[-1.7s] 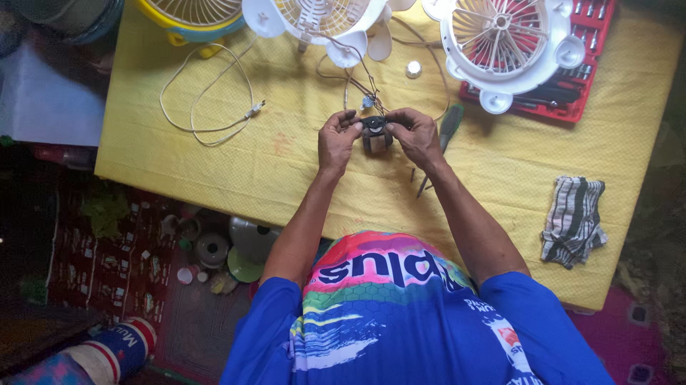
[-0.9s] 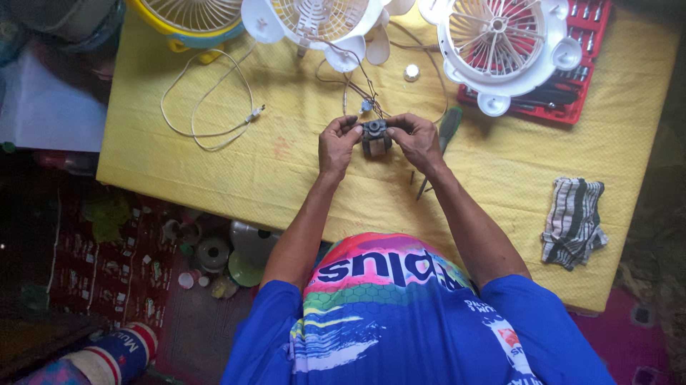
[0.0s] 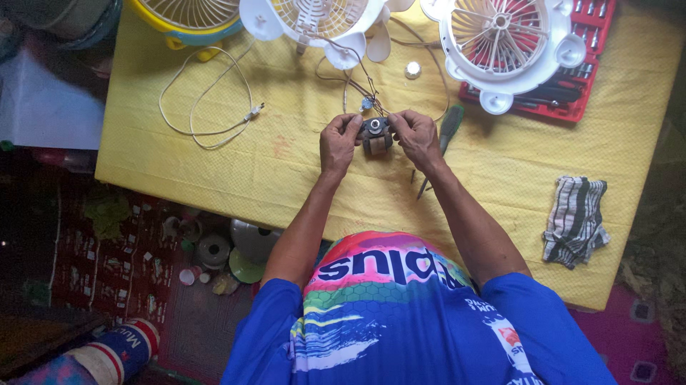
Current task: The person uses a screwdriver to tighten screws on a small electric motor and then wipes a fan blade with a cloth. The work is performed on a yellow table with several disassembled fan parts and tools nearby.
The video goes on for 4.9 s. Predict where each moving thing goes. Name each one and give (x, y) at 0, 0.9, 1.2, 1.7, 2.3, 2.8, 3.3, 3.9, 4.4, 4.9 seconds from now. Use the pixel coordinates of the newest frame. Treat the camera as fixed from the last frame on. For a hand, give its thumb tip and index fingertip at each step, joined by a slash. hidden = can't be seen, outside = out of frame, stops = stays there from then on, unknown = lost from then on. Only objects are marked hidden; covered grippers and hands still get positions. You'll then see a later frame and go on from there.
small black electric motor: (375, 135) (374, 135) (376, 134) (376, 136) (380, 137) (380, 139) (386, 140) (386, 144) (386, 136) (384, 129)
left hand: (359, 117)/(361, 117) (359, 127)/(356, 115) (361, 125)/(360, 117) (363, 130)/(362, 123) (365, 130)/(361, 118) (367, 138)/(361, 119) (374, 155)/(366, 124) (377, 161)/(366, 133) (373, 138)/(361, 115) (375, 126)/(369, 116)
right hand: (391, 114)/(388, 122) (388, 127)/(386, 118) (389, 125)/(387, 116) (390, 128)/(388, 118) (391, 128)/(393, 118) (395, 136)/(396, 123) (401, 149)/(404, 121) (401, 154)/(404, 128) (399, 133)/(400, 119) (400, 118)/(399, 112)

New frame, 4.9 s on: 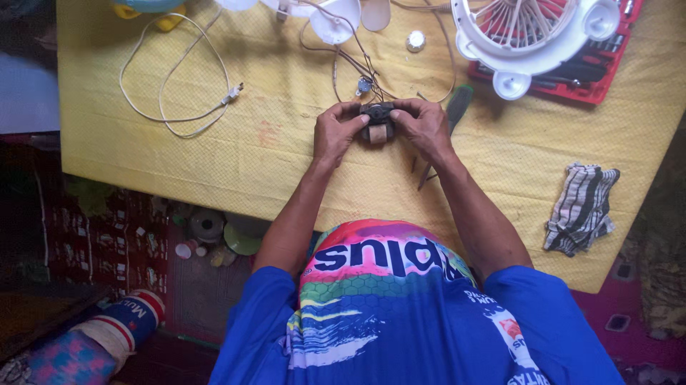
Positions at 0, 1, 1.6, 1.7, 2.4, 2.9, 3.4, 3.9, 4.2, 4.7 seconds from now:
green and black screwdriver: (453, 117) (453, 117) (453, 117) (453, 117) (453, 117) (453, 117) (453, 117) (453, 117) (453, 117) (442, 149)
small metal screw: (421, 96) (409, 93) (388, 103) (387, 103) (388, 105) hidden hidden hidden hidden hidden
left hand: (365, 119)/(359, 105) (374, 121)/(359, 86) (373, 119)/(358, 84) (374, 118)/(358, 84) (374, 119)/(360, 86) (375, 119)/(363, 87) (377, 117)/(363, 87) (376, 116)/(363, 86) (376, 117)/(363, 87) (379, 123)/(367, 94)
right hand: (394, 113)/(393, 103) (409, 94)/(411, 91) (393, 106)/(393, 99) (392, 107)/(392, 102) (391, 111)/(393, 107) (386, 111)/(390, 109) (389, 111)/(385, 106) (392, 110)/(397, 106) (437, 107)/(452, 88) (448, 114)/(469, 94)

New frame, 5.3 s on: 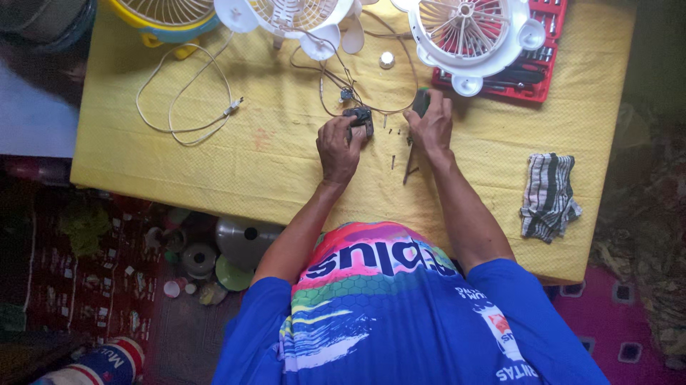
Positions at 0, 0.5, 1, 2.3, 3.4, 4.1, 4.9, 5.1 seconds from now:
green and black screwdriver: (415, 122) (396, 117) (379, 99) (364, 106) (376, 93) (370, 89) stops
left hand: (361, 133)/(352, 117) (365, 131)/(357, 111) (364, 131)/(361, 114) (364, 129)/(368, 118) (363, 127)/(366, 108) (364, 127)/(369, 113) stops
right hand: (408, 114)/(429, 93) (400, 102)/(414, 72) (383, 98)/(401, 64) (376, 105)/(388, 75) (393, 99)/(420, 66) (390, 97)/(414, 64) stops

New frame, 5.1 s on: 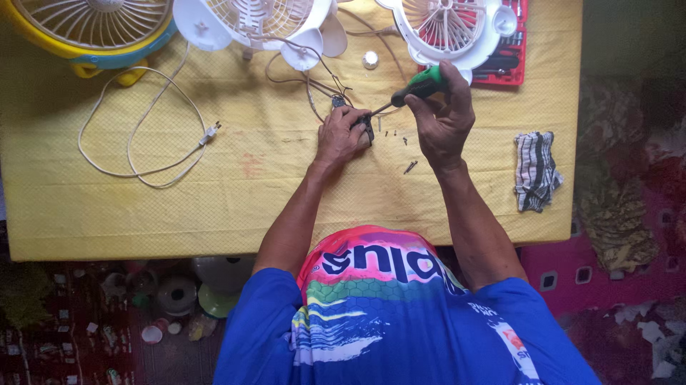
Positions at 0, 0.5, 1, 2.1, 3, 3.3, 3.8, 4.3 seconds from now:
right hand: (408, 99)/(441, 64) (408, 100)/(443, 64) (406, 100)/(438, 66) (405, 102)/(435, 68) (401, 107)/(428, 75) stops

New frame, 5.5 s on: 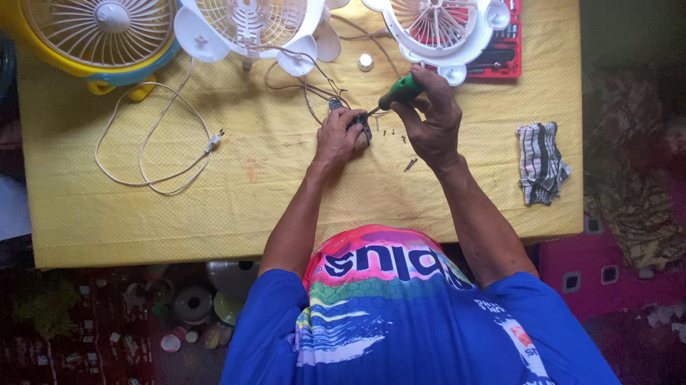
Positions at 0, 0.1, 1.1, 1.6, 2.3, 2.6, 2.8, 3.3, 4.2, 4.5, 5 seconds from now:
right hand: (393, 105)/(413, 71) (393, 104)/(413, 70) (396, 99)/(418, 64) (392, 94)/(413, 59) (391, 94)/(406, 62) (388, 100)/(401, 68) (396, 93)/(410, 63) (395, 94)/(409, 63) (398, 94)/(414, 62) (391, 98)/(409, 64) (390, 102)/(411, 55)

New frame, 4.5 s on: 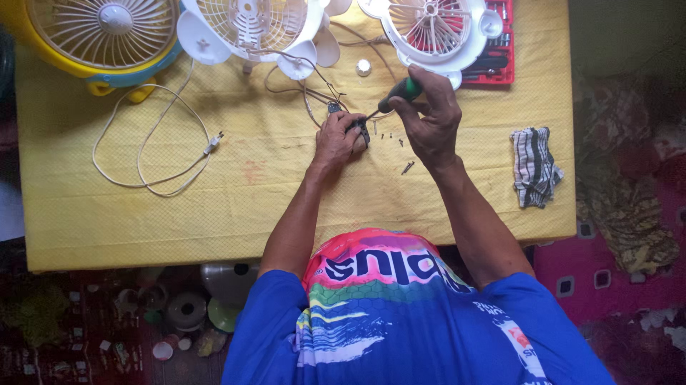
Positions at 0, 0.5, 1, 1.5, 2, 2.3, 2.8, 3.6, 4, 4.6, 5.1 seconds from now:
green and black screwdriver: (392, 101) (390, 97) (391, 96) (393, 96) (391, 94) (393, 97) (392, 96) (389, 95) (389, 95) (399, 95) (401, 142)
right hand: (391, 101)/(410, 68) (391, 105)/(412, 59) (399, 95)/(407, 49) (391, 93)/(408, 55) (391, 96)/(411, 48) (394, 94)/(407, 53) (400, 92)/(412, 48) (395, 90)/(407, 44) (393, 88)/(403, 45) (401, 82)/(420, 46) (395, 115)/(408, 91)

